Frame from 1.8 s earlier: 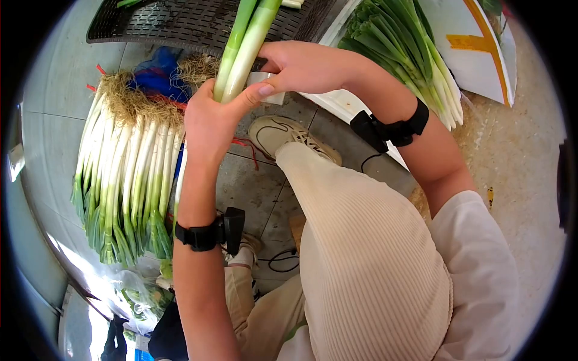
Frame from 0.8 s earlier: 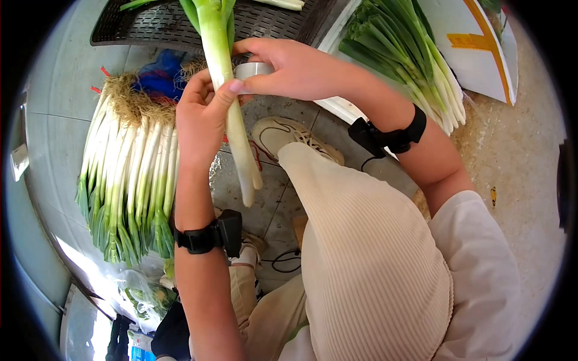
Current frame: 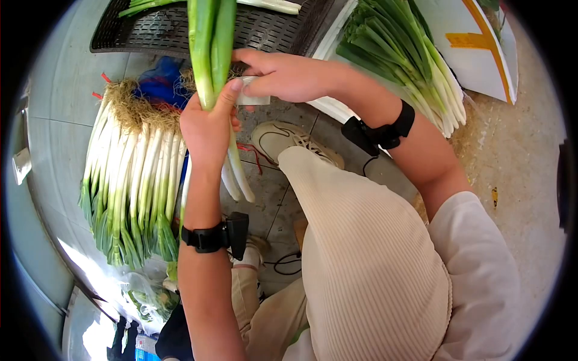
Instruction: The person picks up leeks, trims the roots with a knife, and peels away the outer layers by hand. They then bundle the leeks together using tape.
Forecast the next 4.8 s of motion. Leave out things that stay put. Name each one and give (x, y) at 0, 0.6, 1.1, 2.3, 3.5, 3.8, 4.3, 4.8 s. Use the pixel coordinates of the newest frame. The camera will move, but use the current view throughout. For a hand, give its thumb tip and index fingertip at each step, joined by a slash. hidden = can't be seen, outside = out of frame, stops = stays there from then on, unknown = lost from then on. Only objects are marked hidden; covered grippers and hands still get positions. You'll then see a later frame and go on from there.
pair of trimmed leeks: (210, 94) (161, 95) (98, 149) (166, 133) (138, 188) (145, 185) stops
roll of clear tape: (254, 90) (254, 88) (263, 148) (230, 104) (159, 188) (167, 186) stops
left hand: (239, 78)/(233, 91) (183, 75)/(174, 91) (102, 139)/(102, 131) (193, 124)/(167, 82) (157, 201)/(150, 175) (164, 200)/(157, 174) stops
right hand: (237, 84)/(222, 57) (251, 79)/(230, 41) (216, 122)/(227, 138) (208, 85)/(190, 81) (163, 198)/(143, 169) (169, 180)/(161, 177) (170, 184)/(169, 182) (169, 184)/(171, 177)

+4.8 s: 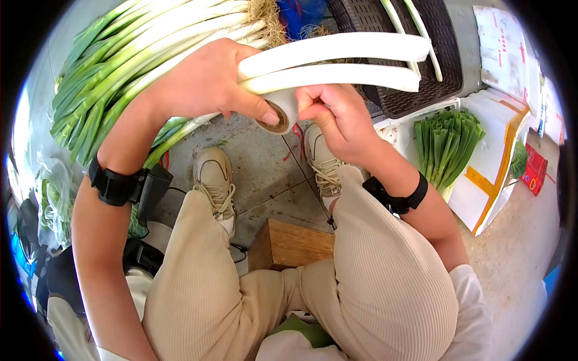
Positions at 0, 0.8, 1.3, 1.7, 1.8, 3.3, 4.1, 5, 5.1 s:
pair of trimmed leeks: (244, 77) (244, 63) (218, 36) (222, 40) (222, 36) (270, 27) (299, 30) (330, 28) (332, 27)
roll of clear tape: (280, 110) (284, 98) (271, 64) (274, 72) (274, 75) (359, 56) (371, 48) (368, 56) (369, 56)
left hand: (268, 120)/(266, 86) (279, 105)/(281, 72) (259, 72)/(262, 34) (261, 80)/(263, 37) (265, 82)/(265, 35) (309, 47)/(302, 28) (299, 41)/(308, 24) (343, 11)/(325, 46) (344, 9)/(327, 45)
right hand: (295, 111)/(303, 108) (307, 96)/(316, 94) (302, 125)/(313, 121) (330, 120)/(335, 117) (340, 85)/(344, 74) (358, 73)/(350, 53) (367, 35)/(361, 52) (356, 37)/(365, 51) (357, 43)/(364, 53)

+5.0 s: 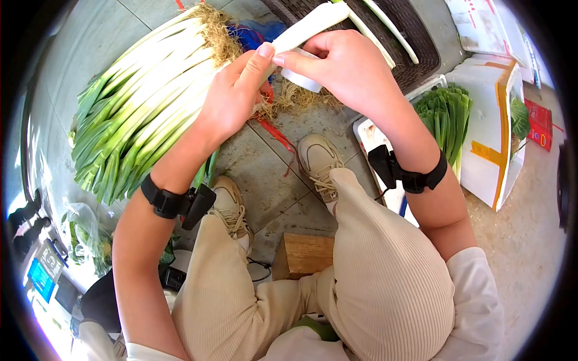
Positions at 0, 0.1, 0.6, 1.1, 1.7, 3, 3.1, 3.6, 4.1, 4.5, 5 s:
pair of trimmed leeks: (266, 59) (267, 58) (263, 81) (262, 100) (261, 102) (256, 105) (255, 104) (254, 110) (245, 110) (247, 82) (257, 79)
roll of clear tape: (303, 71) (303, 71) (311, 72) (313, 81) (315, 94) (314, 99) (317, 95) (298, 66) (313, 86) (304, 83) (302, 84)
left hand: (267, 43)/(272, 73) (266, 42)/(273, 72) (267, 45)/(270, 86) (282, 40)/(293, 97) (277, 62)/(287, 73) (279, 124)/(296, 82) (279, 123)/(295, 81) (274, 121)/(289, 85) (261, 89)/(277, 86) (265, 79)/(257, 44) (262, 89)/(269, 39)
right hand: (280, 62)/(303, 67) (283, 67)/(304, 68) (299, 79)/(304, 69) (300, 95)/(283, 39) (299, 99)/(287, 57) (311, 111)/(287, 63) (315, 105)/(291, 62) (311, 83)/(288, 42) (301, 87)/(289, 66) (298, 68)/(285, 58) (295, 68)/(283, 59)

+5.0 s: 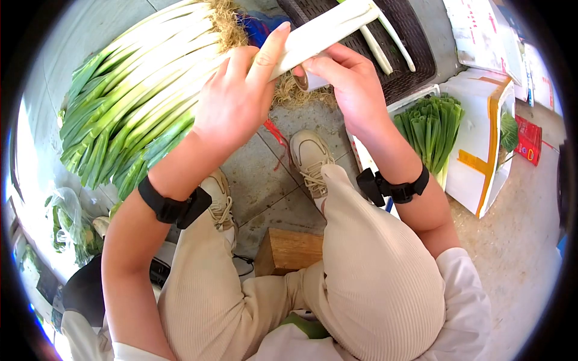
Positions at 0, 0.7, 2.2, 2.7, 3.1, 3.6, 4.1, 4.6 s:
pair of trimmed leeks: (269, 65) (253, 82) (246, 69) (251, 86) (256, 80) (256, 74) (260, 97) (254, 91)
roll of clear tape: (312, 75) (327, 78) (312, 61) (322, 74) (310, 75) (312, 72) (319, 85) (309, 94)
left hand: (270, 75)/(289, 27) (260, 93)/(281, 54) (247, 77)/(271, 30) (254, 104)/(265, 80) (263, 92)/(264, 69) (272, 79)/(268, 59) (274, 83)/(280, 84) (283, 89)/(282, 62)
right hand: (308, 58)/(296, 49) (303, 86)/(292, 45) (307, 70)/(301, 41) (307, 65)/(290, 33) (303, 71)/(285, 51) (303, 68)/(294, 45) (303, 87)/(290, 40) (297, 88)/(286, 57)

